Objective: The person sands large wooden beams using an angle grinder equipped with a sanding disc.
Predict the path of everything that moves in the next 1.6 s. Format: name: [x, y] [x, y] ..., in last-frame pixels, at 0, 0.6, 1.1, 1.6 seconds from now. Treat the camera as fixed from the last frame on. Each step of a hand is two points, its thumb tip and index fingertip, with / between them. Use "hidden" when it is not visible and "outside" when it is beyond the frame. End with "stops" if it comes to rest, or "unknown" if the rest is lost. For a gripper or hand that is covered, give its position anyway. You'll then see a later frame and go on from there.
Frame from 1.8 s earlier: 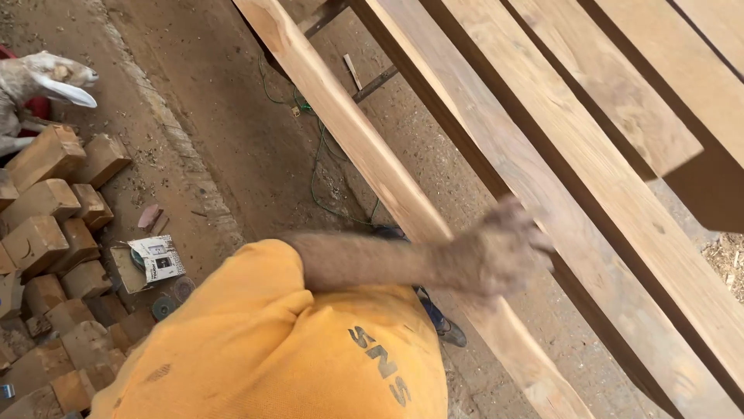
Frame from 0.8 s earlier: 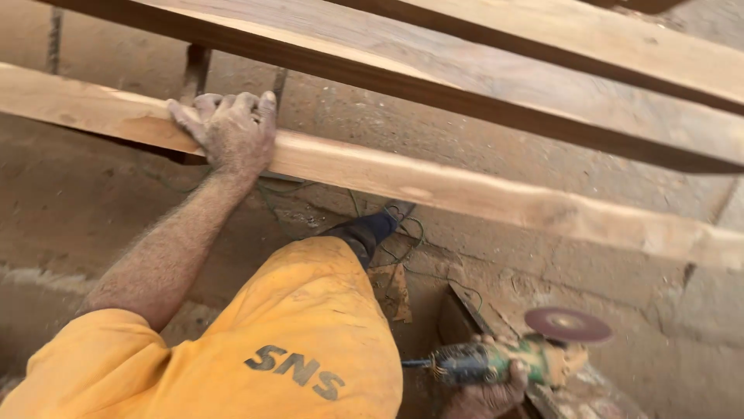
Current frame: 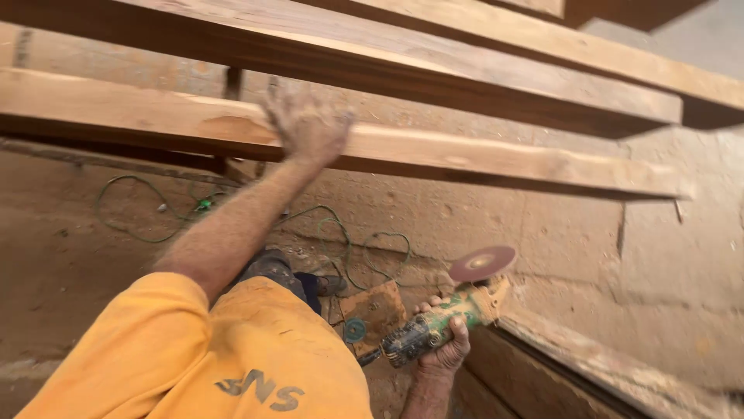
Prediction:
green angle grinder with orange sanding disc: [453, 314] [313, 245] [348, 207] [247, 207]
left hand: [352, 111]/[314, 100] outside outside outside
right hand: [455, 323]/[445, 299] [292, 243]/[321, 237] [317, 217]/[361, 208] [228, 226]/[283, 202]

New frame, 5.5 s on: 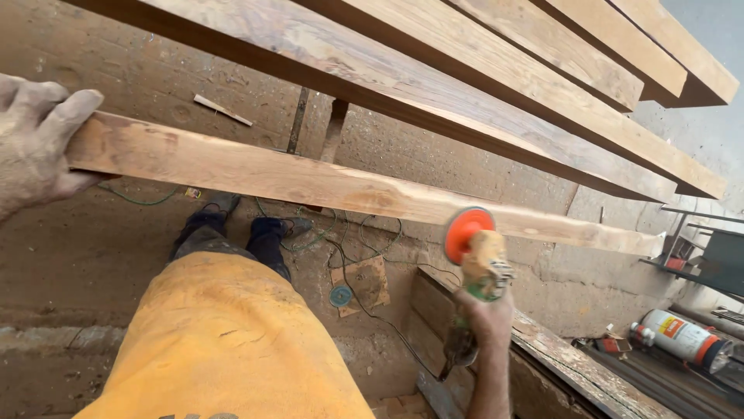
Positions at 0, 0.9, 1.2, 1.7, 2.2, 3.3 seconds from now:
green angle grinder with orange sanding disc: [482, 283] [391, 287] [447, 276] [437, 274] [487, 268] [370, 279]
left hand: [108, 179]/[91, 103] [105, 187]/[105, 107] [114, 189]/[107, 104] [111, 183]/[105, 106] [116, 183]/[102, 104] [118, 180]/[91, 106]
right hand: [459, 297]/[486, 285] [375, 306]/[413, 285] [415, 297]/[446, 281] [406, 291]/[438, 273] [464, 274]/[484, 269] [348, 302]/[387, 277]

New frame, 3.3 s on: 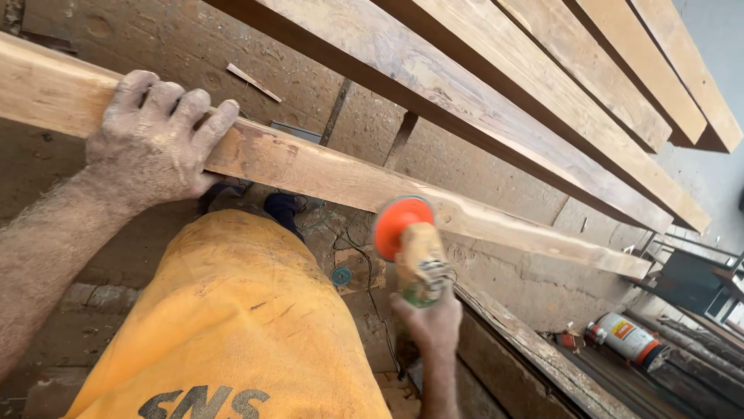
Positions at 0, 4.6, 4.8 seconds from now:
green angle grinder with orange sanding disc: [421, 277] outside hidden
left hand: [230, 172]/[226, 103] outside outside

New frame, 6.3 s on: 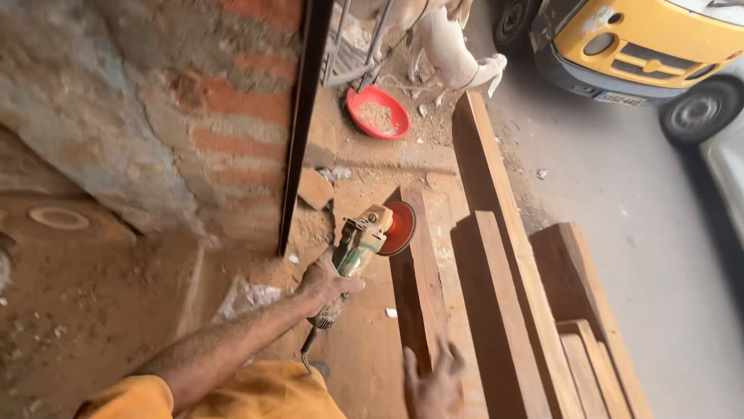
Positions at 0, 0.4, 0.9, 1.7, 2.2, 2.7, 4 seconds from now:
green angle grinder with orange sanding disc: [358, 250] [371, 183] [386, 183] [388, 183] [384, 202] [375, 209] [393, 202]
left hand: [362, 287]/[351, 261] [357, 211]/[346, 180] [369, 202]/[364, 177] [366, 208]/[366, 180] [362, 218]/[363, 190] [353, 222]/[355, 194] [372, 225]/[372, 197]
right hand: [407, 353]/[440, 338] [448, 361]/[465, 358] [435, 370]/[445, 363] [444, 363]/[446, 366] [443, 366]/[443, 372] [445, 361]/[447, 367] [449, 361]/[449, 367]

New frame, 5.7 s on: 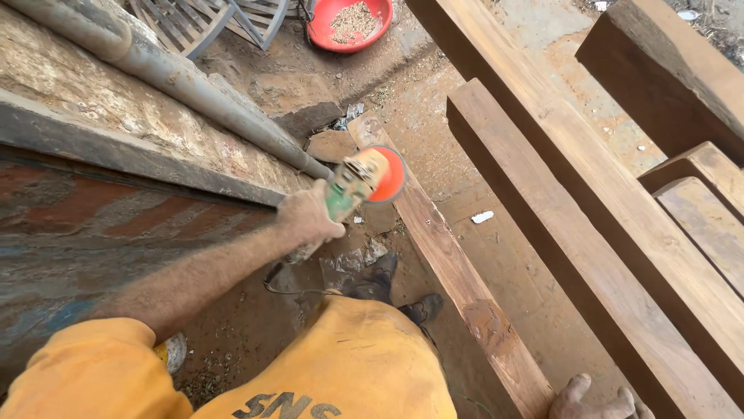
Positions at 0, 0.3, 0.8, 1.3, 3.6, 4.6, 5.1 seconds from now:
green angle grinder with orange sanding disc: [346, 192] [381, 231] [385, 227] [365, 228] [320, 140] [323, 172] [354, 225]
left hand: [338, 228]/[322, 192] [355, 263]/[347, 229] [358, 263]/[351, 229] [350, 276]/[338, 238] [318, 183]/[299, 150] [316, 214]/[299, 180] [339, 258]/[327, 222]
right hand: [586, 384]/[621, 397] [586, 381]/[616, 397] [579, 373]/[594, 387] [576, 374]/[586, 382] unknown

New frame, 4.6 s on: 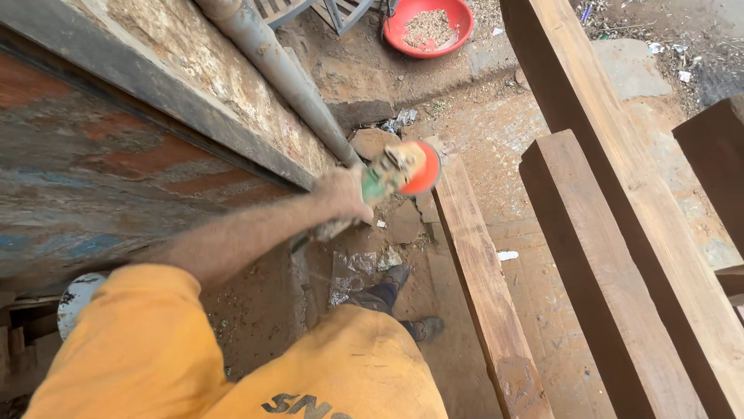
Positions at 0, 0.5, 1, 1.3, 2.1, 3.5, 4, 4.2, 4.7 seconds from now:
green angle grinder with orange sanding disc: [381, 178] [400, 240] [391, 192] [443, 261] [419, 245] [472, 414] outside outside outside
left hand: [364, 219]/[354, 179] [377, 270]/[373, 229] [390, 237]/[372, 197] [434, 292]/[413, 263] [394, 261]/[408, 253] outside/[440, 418] outside outside outside

